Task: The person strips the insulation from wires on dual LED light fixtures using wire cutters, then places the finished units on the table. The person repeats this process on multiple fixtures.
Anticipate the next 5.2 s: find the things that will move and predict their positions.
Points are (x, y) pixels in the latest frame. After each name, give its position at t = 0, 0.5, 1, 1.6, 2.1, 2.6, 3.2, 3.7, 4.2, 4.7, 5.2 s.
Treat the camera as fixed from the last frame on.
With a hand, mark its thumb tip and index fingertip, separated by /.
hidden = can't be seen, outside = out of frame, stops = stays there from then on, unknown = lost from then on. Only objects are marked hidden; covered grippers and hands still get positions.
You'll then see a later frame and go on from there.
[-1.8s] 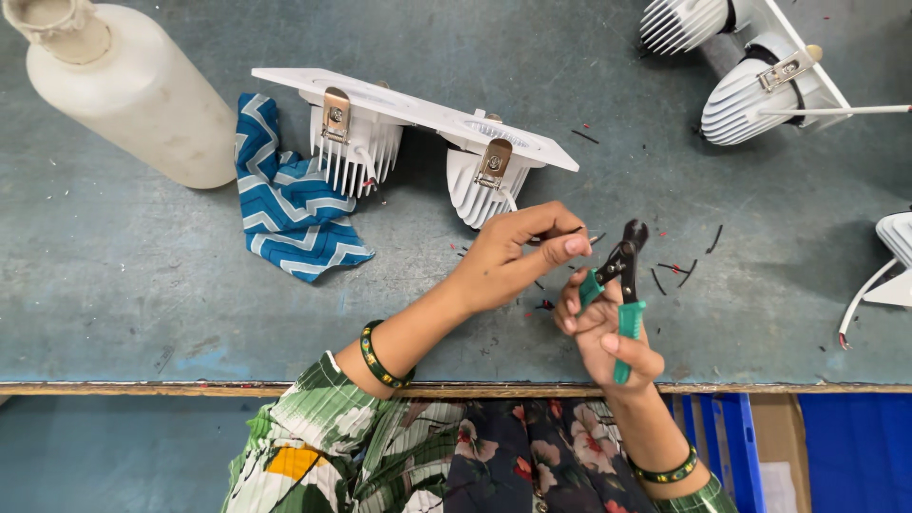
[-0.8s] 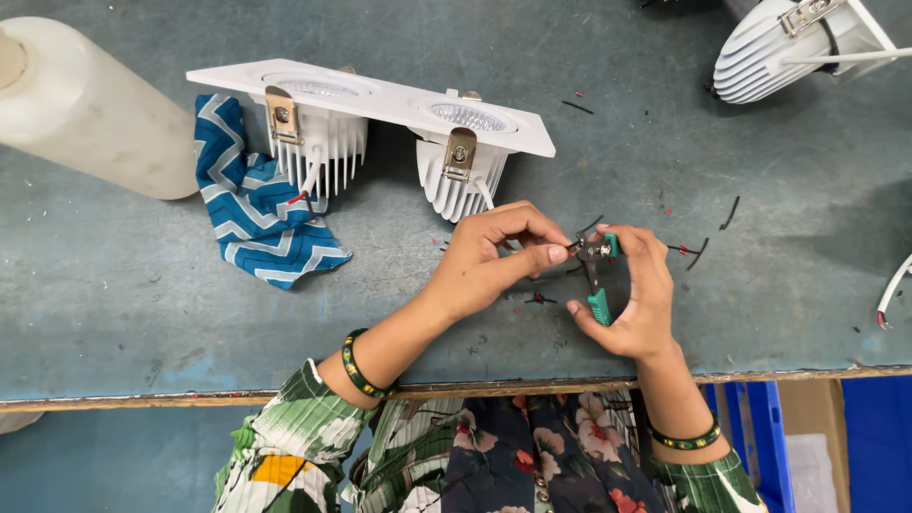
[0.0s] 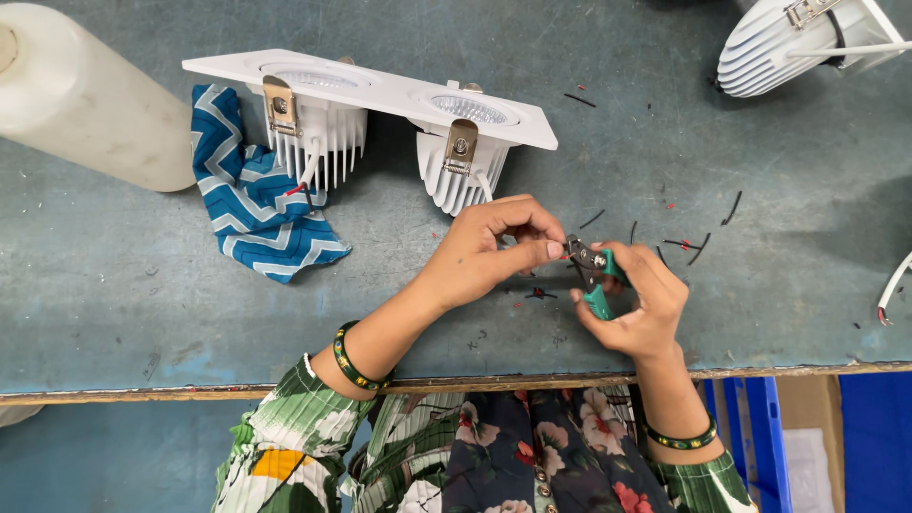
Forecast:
green-handled wire cutters: (593, 271) (584, 302) (578, 293) (658, 274) (690, 282) (797, 317) (774, 310) (779, 324) (784, 321) (766, 320) (753, 318)
white dual LED light fixture: (378, 118) (378, 118) (378, 118) (378, 118) (378, 118) (382, 120) (384, 109) (609, 96) (657, 63) stops
white dual LED light fixture: (781, 31) (781, 31) (781, 31) (781, 31) (781, 31) (781, 31) (781, 31) (781, 31) (781, 31) outside outside
left hand: (556, 253)/(556, 246) (559, 267)/(544, 280) (559, 245)/(548, 270) (551, 245)/(547, 271) (556, 254)/(573, 259) (432, 142)/(433, 83) (381, 107)/(415, 97) (614, 80)/(638, 84) (675, 46)/(719, 21) outside outside
right hand: (579, 284)/(598, 247) (564, 320)/(575, 277) (587, 352)/(546, 296) (665, 327)/(612, 275) (679, 334)/(643, 251) (749, 341)/(761, 272) (735, 353)/(747, 270) (738, 359)/(755, 276) (743, 358)/(753, 273) (735, 359)/(732, 276) (728, 341)/(719, 278)

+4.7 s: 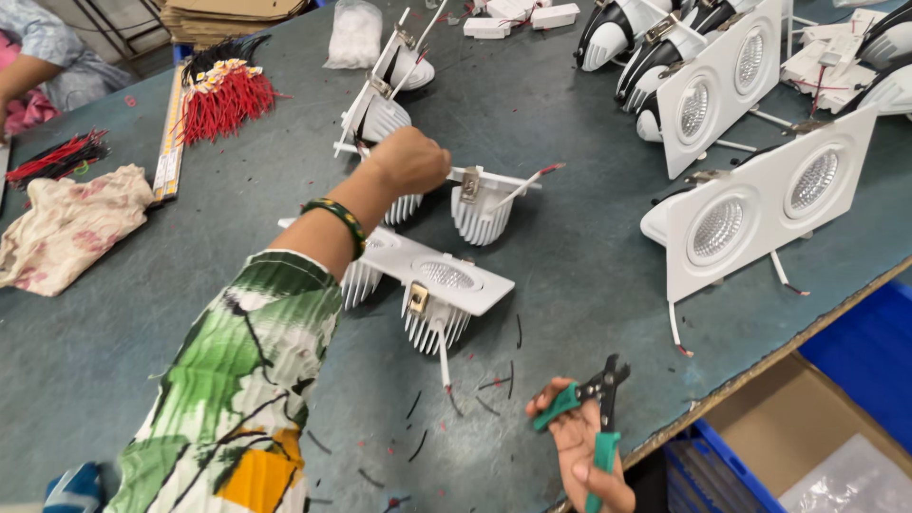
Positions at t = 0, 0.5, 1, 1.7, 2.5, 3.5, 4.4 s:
green-handled wire cutters: (594, 410) (599, 409) (601, 401) (608, 399) (604, 391) stops
white dual LED light fixture: (399, 279) (399, 279) (399, 279) (369, 310) (405, 293) (460, 177) (458, 95)
white dual LED light fixture: (445, 185) (438, 132) stops
left hand: (446, 159)/(435, 163) (567, 127)/(577, 109) (230, 173)/(244, 135) (306, 371)/(271, 328) (391, 389)/(374, 338) (475, 240)/(457, 196) (478, 138)/(434, 93)
right hand: (583, 467)/(557, 383) (585, 446)/(559, 385) (587, 457)/(562, 371) (600, 445)/(569, 367) (604, 436)/(566, 362) (609, 441)/(564, 365) (617, 436)/(560, 369)

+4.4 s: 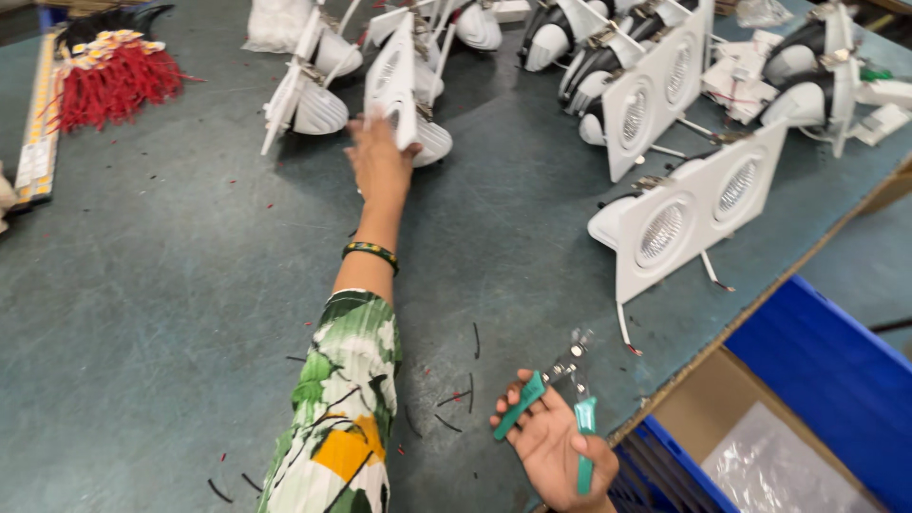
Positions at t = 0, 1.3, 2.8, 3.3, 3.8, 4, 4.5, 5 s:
green-handled wire cutters: (560, 395) (561, 390) hidden hidden hidden (575, 383) (563, 393) (553, 402)
white dual LED light fixture: (400, 88) (394, 123) stops
left hand: (427, 137)/(378, 86) (503, 282)/(514, 280) outside unknown

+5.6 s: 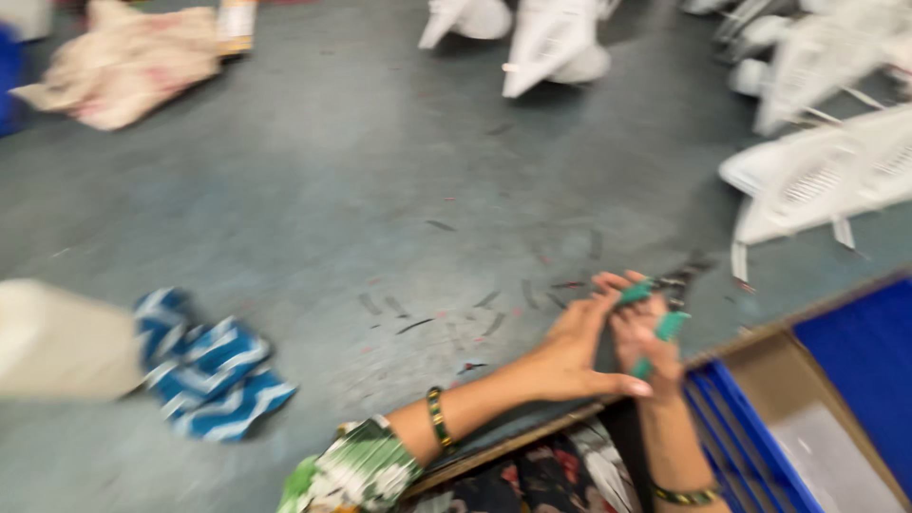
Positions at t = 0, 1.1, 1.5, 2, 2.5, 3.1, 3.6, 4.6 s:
green-handled wire cutters: (660, 304) (589, 295) (626, 398) (632, 417) (634, 403) (604, 340) (588, 276) (533, 247)
dual LED light fixture with black rings: (826, 174) (862, 157) (813, 172) (561, 185) (459, 137) (393, 98) (399, 92) (399, 92)
dual LED light fixture with black rings: (819, 64) (819, 64) (819, 64) (819, 64) (819, 64) (819, 64) (819, 64) (843, 35)
left hand: (637, 399)/(613, 289) (585, 329)/(604, 317) (590, 408)/(617, 431) (577, 438)/(616, 457) (562, 426)/(609, 441) (552, 356)/(595, 376) (555, 291)/(577, 306) (519, 269)/(539, 278)
right hand: (639, 334)/(627, 273) (735, 160)/(858, 137) (816, 215)/(837, 197) (625, 241)/(634, 226) (446, 214)/(458, 166) (405, 172)/(408, 117) (536, 155)/(539, 120) (764, 100)/(792, 86)

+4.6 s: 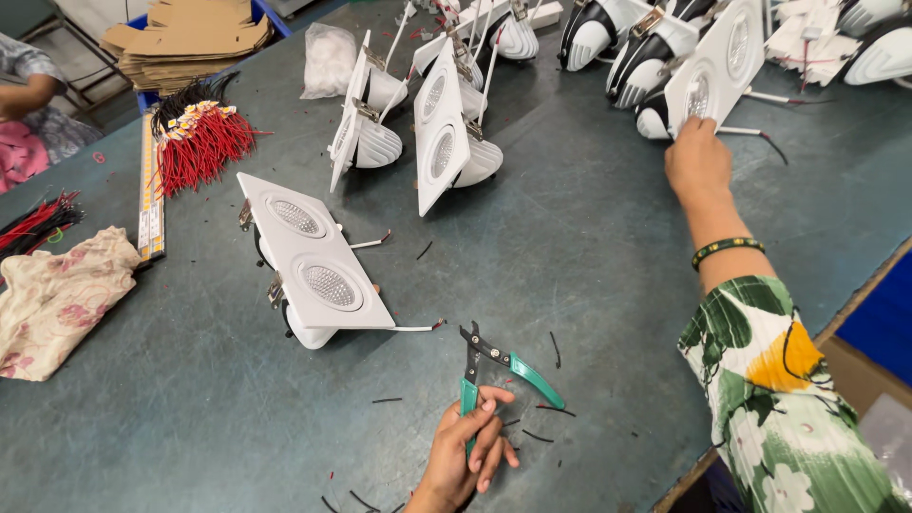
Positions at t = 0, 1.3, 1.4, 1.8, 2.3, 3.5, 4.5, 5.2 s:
green-handled wire cutters: (492, 370) (588, 421) (573, 447) (597, 456) (615, 449) (608, 447) (613, 440) (598, 464)
dual LED light fixture with black rings: (712, 71) (512, 338) (512, 338) (512, 338) (512, 338) (494, 334) (441, 311) (428, 371)
left hand: (484, 401)/(509, 403) outside/(620, 512) (600, 507)/(615, 493) outside/(621, 501) outside/(607, 488) (416, 362)/(422, 345) (514, 347)/(513, 341) (451, 438)/(457, 430)
right hand: (670, 137)/(691, 117) (622, 417)/(613, 393) (659, 430)/(643, 389) outside/(582, 402) (610, 512)/(592, 385) (601, 504)/(573, 431) (634, 499)/(568, 412) outside/(568, 431)

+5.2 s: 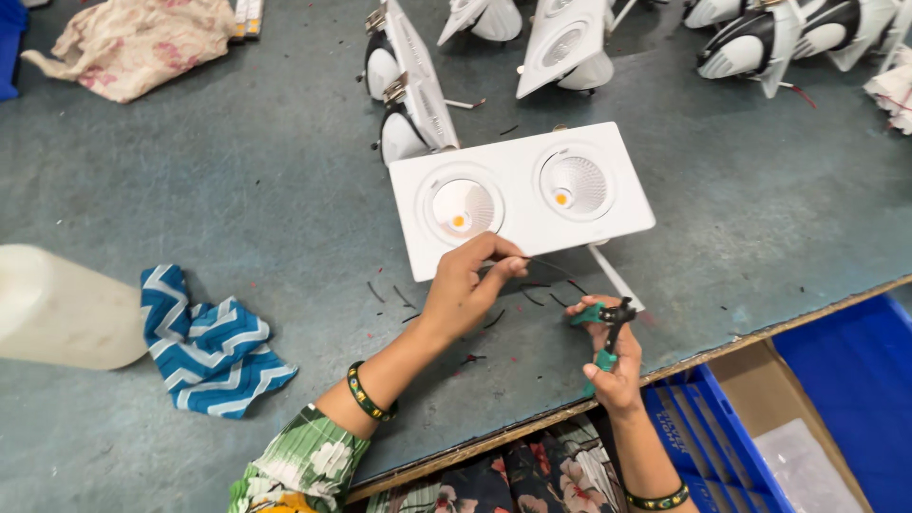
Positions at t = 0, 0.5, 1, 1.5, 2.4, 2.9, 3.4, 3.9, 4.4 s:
green-handled wire cutters: (608, 331) (610, 329) (600, 338) (588, 336) (592, 345) stops
dual LED light fixture with black rings: (519, 197) (516, 241) stops
left hand: (513, 259)/(515, 259) (503, 244)/(507, 246) (566, 317)/(565, 316) (563, 326)/(570, 318) (564, 336)/(573, 323) stops
right hand: (588, 365)/(590, 304) (592, 366)/(591, 298) (582, 348)/(599, 304) (573, 351)/(596, 300) (572, 351)/(605, 302) (571, 350)/(600, 322) (572, 354)/(593, 312) (571, 357)/(593, 316) (570, 355)/(593, 322)

